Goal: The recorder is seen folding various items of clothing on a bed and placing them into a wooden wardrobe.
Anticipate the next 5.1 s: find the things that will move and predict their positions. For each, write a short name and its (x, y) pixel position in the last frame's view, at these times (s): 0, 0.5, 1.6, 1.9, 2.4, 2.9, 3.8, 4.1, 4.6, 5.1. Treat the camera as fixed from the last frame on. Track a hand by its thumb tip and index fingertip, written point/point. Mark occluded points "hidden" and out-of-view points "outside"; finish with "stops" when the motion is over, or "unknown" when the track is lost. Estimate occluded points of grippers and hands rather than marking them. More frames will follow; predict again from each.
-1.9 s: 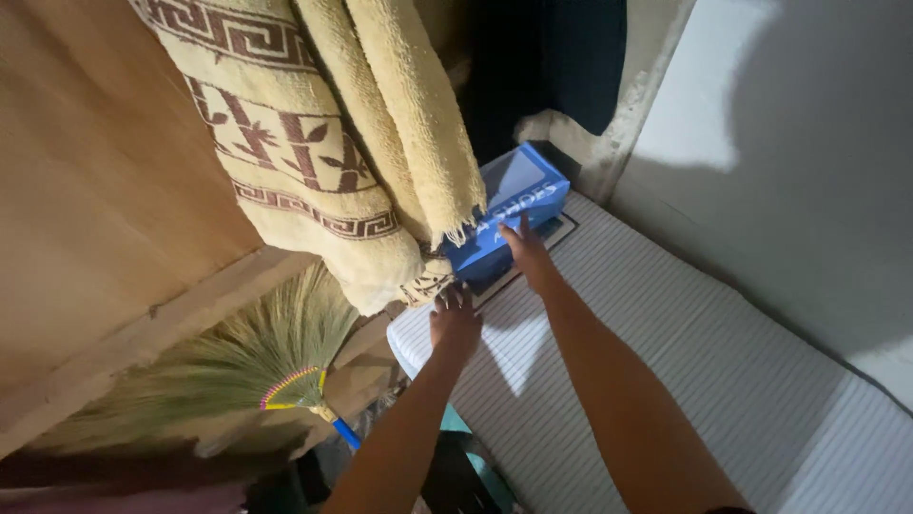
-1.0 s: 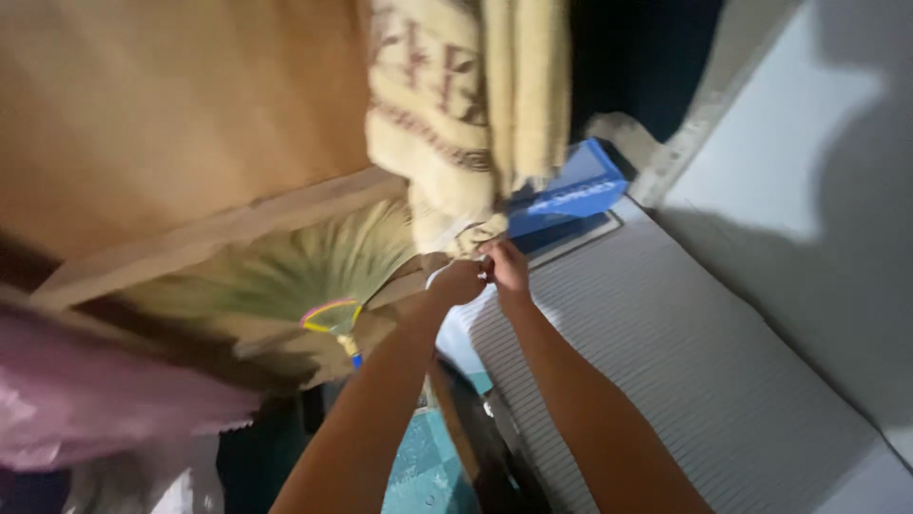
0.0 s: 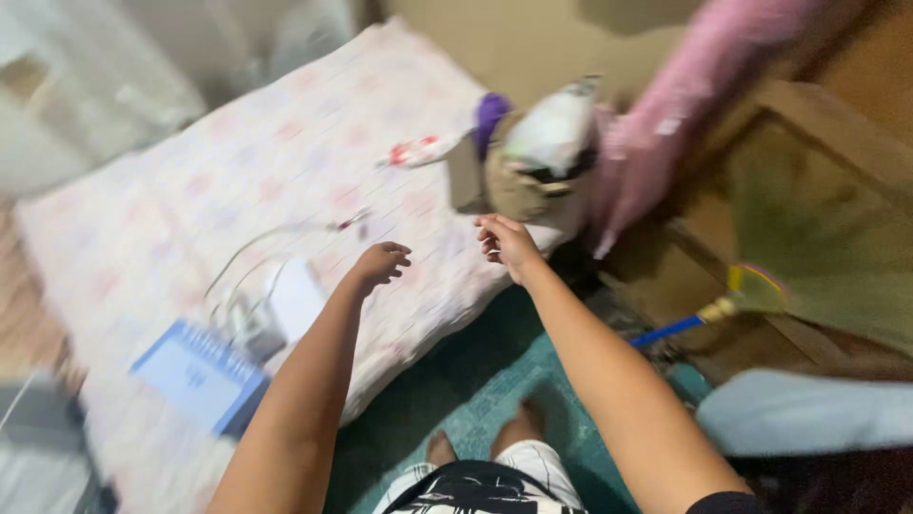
blue Mia shoe box: (200, 376) (200, 376) (127, 398) (79, 353) (255, 209) (565, 228) outside outside outside outside
left hand: (404, 255)/(411, 253) (283, 315)/(293, 313) (131, 440)/(109, 447) (78, 407)/(57, 412) (224, 245)/(195, 227) (530, 245)/(517, 234) outside outside outside outside
right hand: (484, 220)/(478, 224) (348, 241)/(344, 243) (177, 408)/(189, 392) (141, 379)/(144, 361) (295, 268)/(295, 233) (576, 318)/(591, 287) outside outside outside outside

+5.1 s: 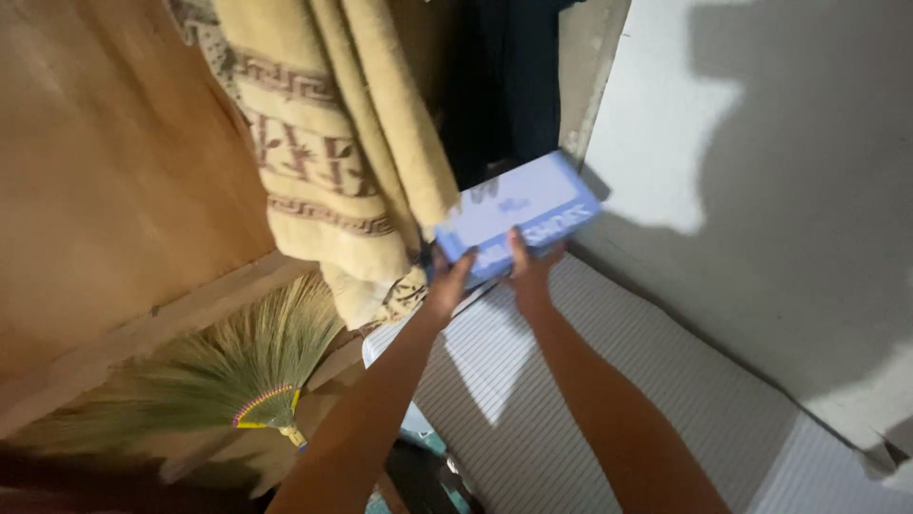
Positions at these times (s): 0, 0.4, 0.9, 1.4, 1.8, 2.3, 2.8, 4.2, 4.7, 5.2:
blue Mia shoe box: (516, 217) (459, 219) (449, 208) (449, 208) (449, 208) hidden hidden hidden hidden hidden
left hand: (475, 256)/(443, 237) (416, 257)/(396, 270) (437, 277)/(422, 283) (395, 297)/(403, 289) (122, 508)/(150, 466) outside outside unknown
right hand: (515, 230)/(564, 236) (442, 254)/(468, 232) (470, 287)/(467, 290) (394, 261)/(390, 277) (186, 429)/(195, 451) outside outside unknown

